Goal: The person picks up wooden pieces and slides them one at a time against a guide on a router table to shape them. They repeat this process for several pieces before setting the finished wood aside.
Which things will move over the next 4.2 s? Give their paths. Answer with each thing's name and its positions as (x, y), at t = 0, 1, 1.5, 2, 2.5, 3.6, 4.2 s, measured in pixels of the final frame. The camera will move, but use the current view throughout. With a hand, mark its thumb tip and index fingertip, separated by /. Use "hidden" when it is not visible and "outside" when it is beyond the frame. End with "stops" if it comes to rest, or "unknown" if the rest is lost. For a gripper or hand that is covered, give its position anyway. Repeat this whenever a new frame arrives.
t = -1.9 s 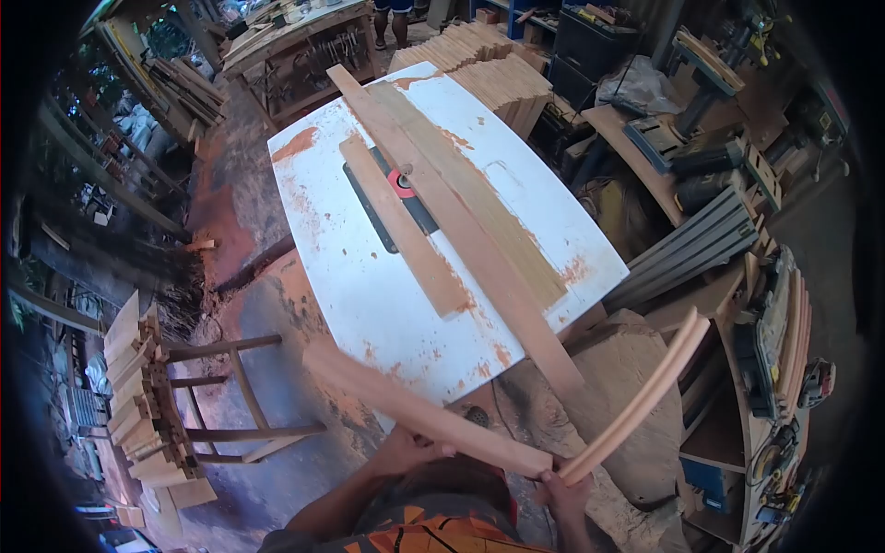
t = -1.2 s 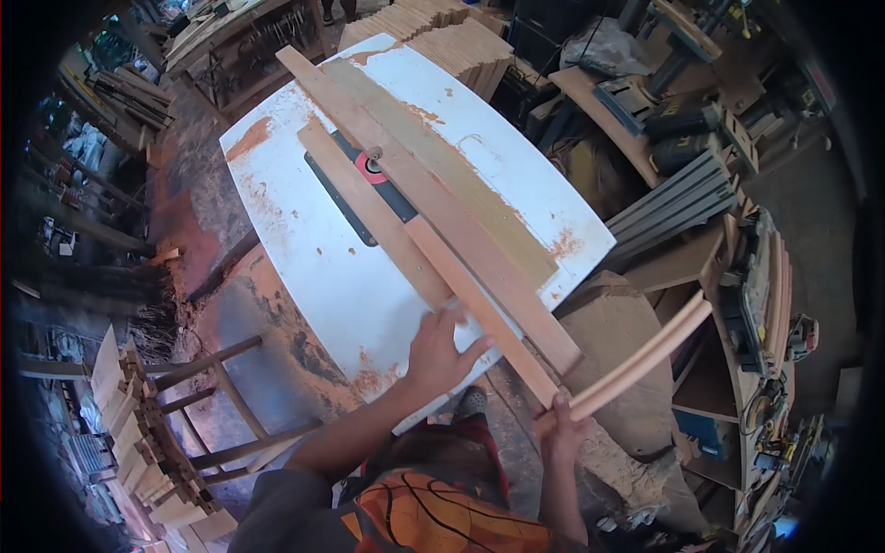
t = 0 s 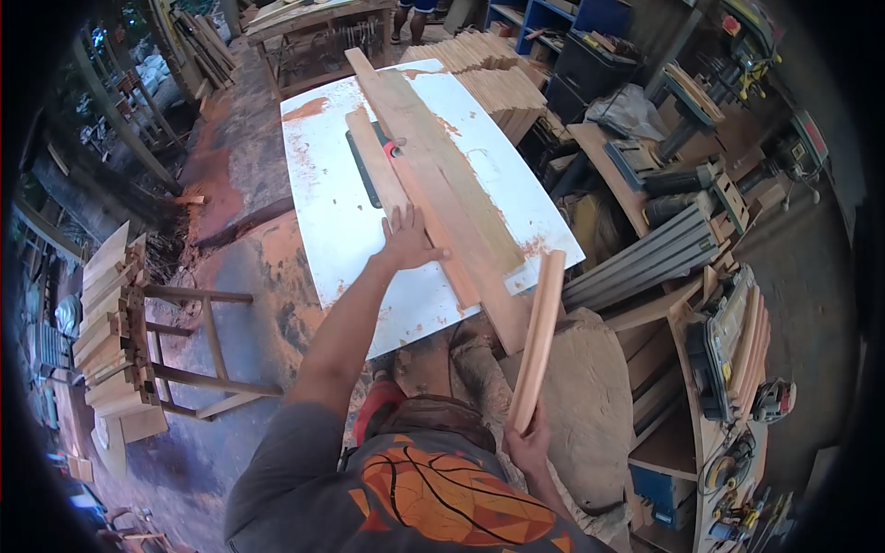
grooved reddish wooden strip: (431, 228) (427, 226) (418, 209) (411, 196) (403, 179) (384, 145) (376, 127)
molded light wooden stick: (539, 341) (518, 356) (507, 340) (499, 322) (486, 298) (455, 243) (437, 213)
right hand: (512, 417)/(528, 396) (558, 443)/(558, 410) (552, 425)/(548, 389) (546, 409)/(540, 372) (532, 385)/(525, 346) (496, 321)/(489, 283) (473, 279)/(466, 242)

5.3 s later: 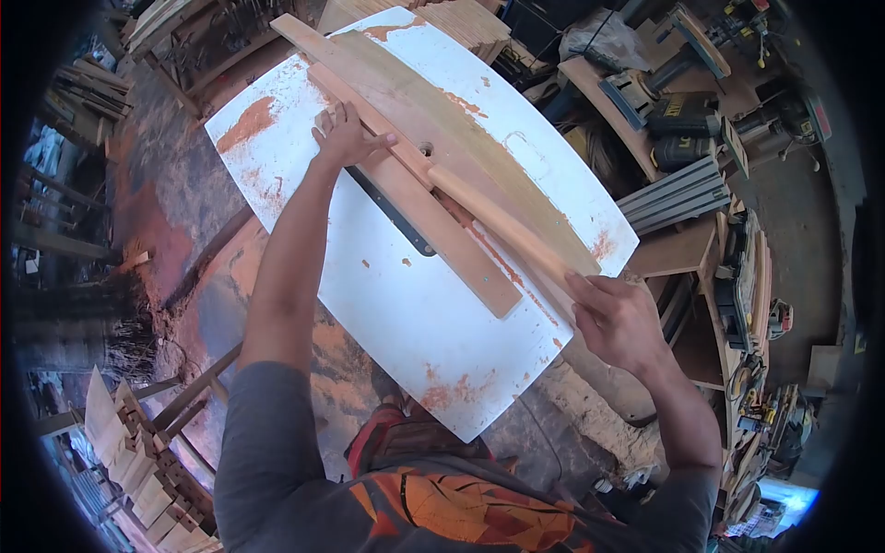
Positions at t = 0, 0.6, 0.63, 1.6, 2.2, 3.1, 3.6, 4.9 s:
grooved reddish wooden strip: (368, 116) (339, 79) (335, 76) (257, 73) (146, 157) (552, 356) (565, 314) (528, 285)
molded light wooden stick: (505, 227) (468, 182) (463, 176) (637, 238) (669, 382) (662, 371) (673, 350) (623, 288)
right hand: (585, 310)/(573, 275) (548, 257)/(530, 225) (544, 252)/(526, 220) (610, 362)/(644, 337) (591, 427)/(606, 426) (601, 441)/(616, 423) (609, 423)/(628, 413) (581, 366)/(595, 357)

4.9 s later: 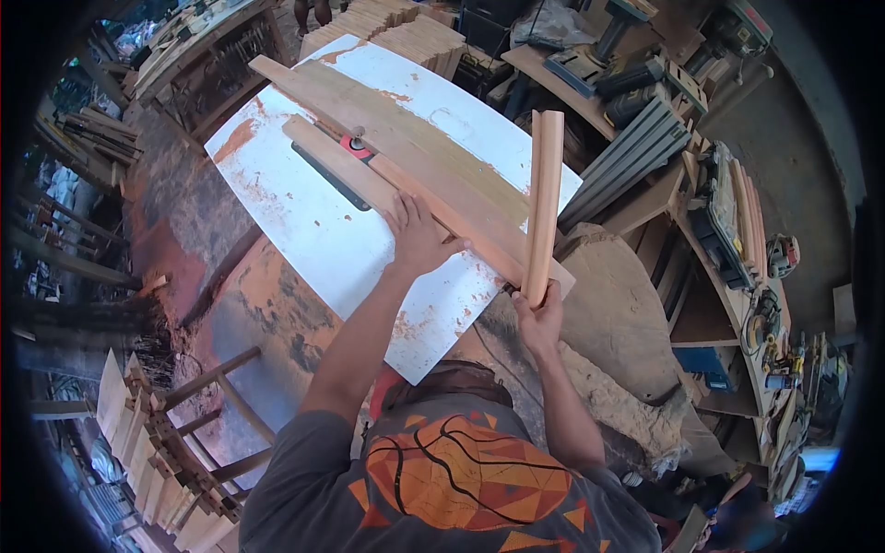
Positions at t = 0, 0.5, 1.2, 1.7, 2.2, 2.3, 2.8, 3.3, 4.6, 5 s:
grooved reddish wooden strip: (445, 217) (437, 209) (425, 207) (425, 206) (425, 200) (420, 196) (407, 185) (389, 172) (359, 146) (353, 139)
molded light wooden stick: (545, 207) (556, 298) (566, 305) (567, 304) (564, 299) (560, 297) (545, 279) (527, 267) (483, 223) (471, 214)
left hand: (469, 245)/(412, 199) (456, 233)/(397, 187) stops
right hand: (520, 295)/(534, 285) (586, 373)/(597, 340) (633, 371)/(626, 339) (636, 369)/(628, 342) (632, 362)/(624, 333) (630, 359)/(621, 330) (621, 346)/(608, 316) (606, 335)/(592, 303) (559, 289)/(543, 254) (547, 277)/(529, 242)

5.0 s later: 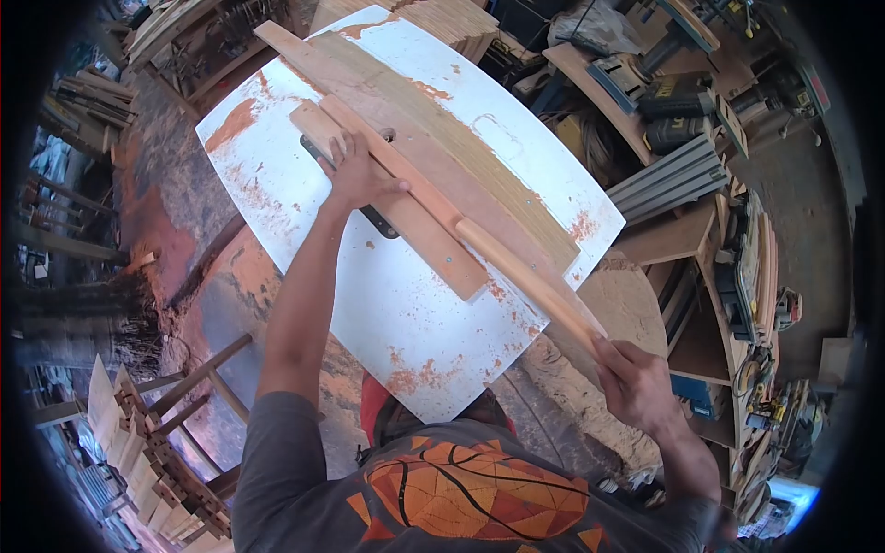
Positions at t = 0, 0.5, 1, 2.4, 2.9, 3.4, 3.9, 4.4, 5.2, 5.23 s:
grooved reddish wooden strip: (390, 159) (377, 145) (361, 133) (328, 105) (320, 95) (309, 84) (287, 70) (295, 76) (110, 194) (106, 210)
molded light wooden stick: (534, 285) (520, 266) (505, 251) (461, 209) (443, 188) (425, 170) (362, 122) (436, 144) (491, 221) (494, 235)
right hand: (603, 370)/(596, 336) (593, 354)/(583, 319) (582, 338)/(572, 303) (540, 289)/(528, 251) (529, 264)/(516, 227) (506, 245)/(494, 208) (424, 182)/(418, 150) (455, 262)/(471, 216) (516, 379)/(544, 334) (522, 388)/(547, 343)

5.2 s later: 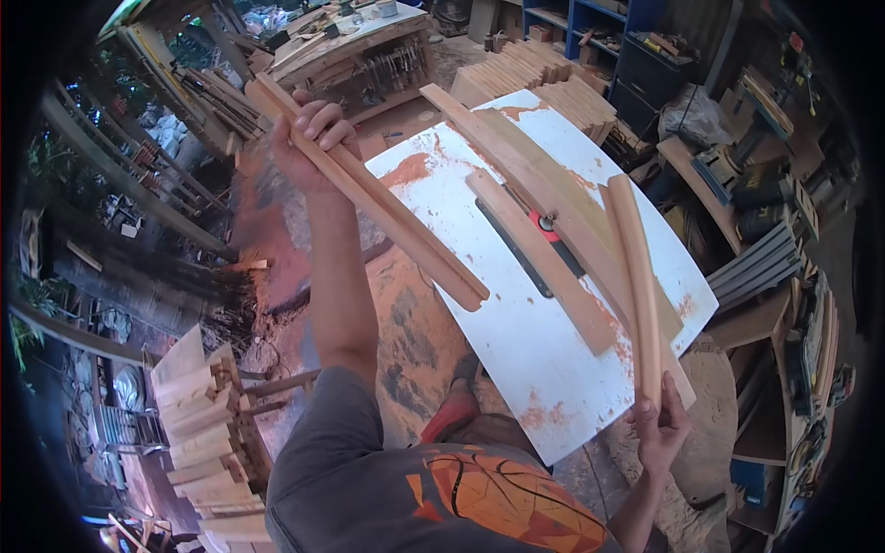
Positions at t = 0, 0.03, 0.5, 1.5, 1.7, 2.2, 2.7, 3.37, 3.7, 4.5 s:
grooved reddish wooden strip: (366, 191) (370, 202) (520, 330) (569, 330) (575, 314) (674, 270) (627, 327) (615, 319) stops
molded light wooden stick: (642, 288) (643, 297) (674, 363) (677, 355) (675, 359) (692, 353) (731, 422) (681, 402) (684, 438) (694, 430)
left hand: (276, 121)/(298, 92) (276, 129)/(299, 98) (452, 232)/(452, 173) (537, 290)/(556, 304) (557, 293)/(572, 301) (673, 306)/(675, 263) (630, 345)/(642, 336) (630, 359)/(603, 315) unknown
right hand: (647, 399)/(665, 371) (648, 407)/(665, 379) (649, 460)/(675, 427) (597, 440)/(626, 420) (592, 423)/(622, 409) (621, 432)/(649, 412) (676, 475)/(704, 461) (666, 474)/(686, 451) (691, 502)/(701, 481) (711, 488)/(716, 468)

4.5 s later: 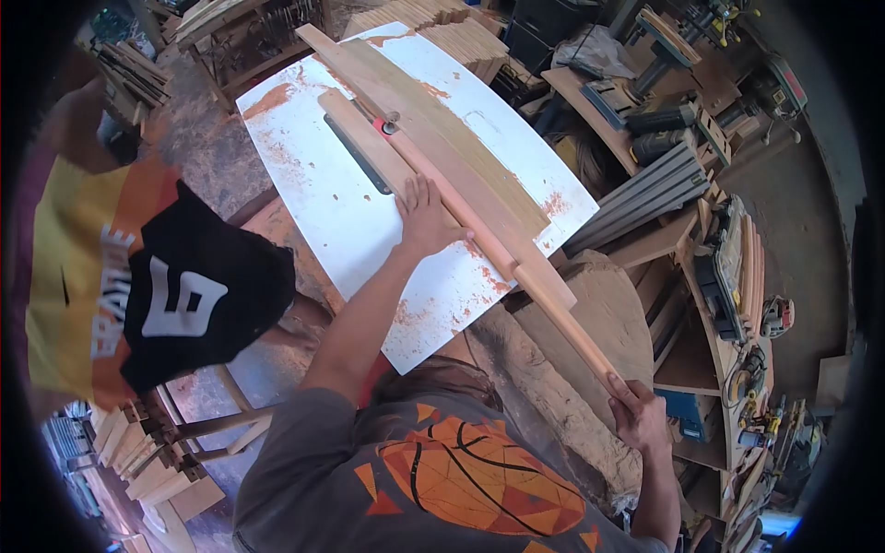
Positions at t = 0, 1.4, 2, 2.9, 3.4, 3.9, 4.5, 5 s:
grooved reddish wooden strip: (454, 202) (441, 185) (435, 176) (418, 156) (408, 142) (401, 132) (387, 117) (373, 105)
molded light wooden stick: (573, 330) (561, 302) (549, 293) (529, 263) (519, 249) (509, 235) (487, 208) (470, 190)
left hand: (470, 236)/(426, 180) (457, 223)/(417, 170) unknown
right hand: (613, 403)/(611, 377) (615, 383)/(605, 349) (607, 375)/(596, 336) (588, 351)/(577, 311) (580, 333)/(565, 295) (566, 317)/(553, 276) (546, 287)/(530, 247) (529, 263)/(512, 224)

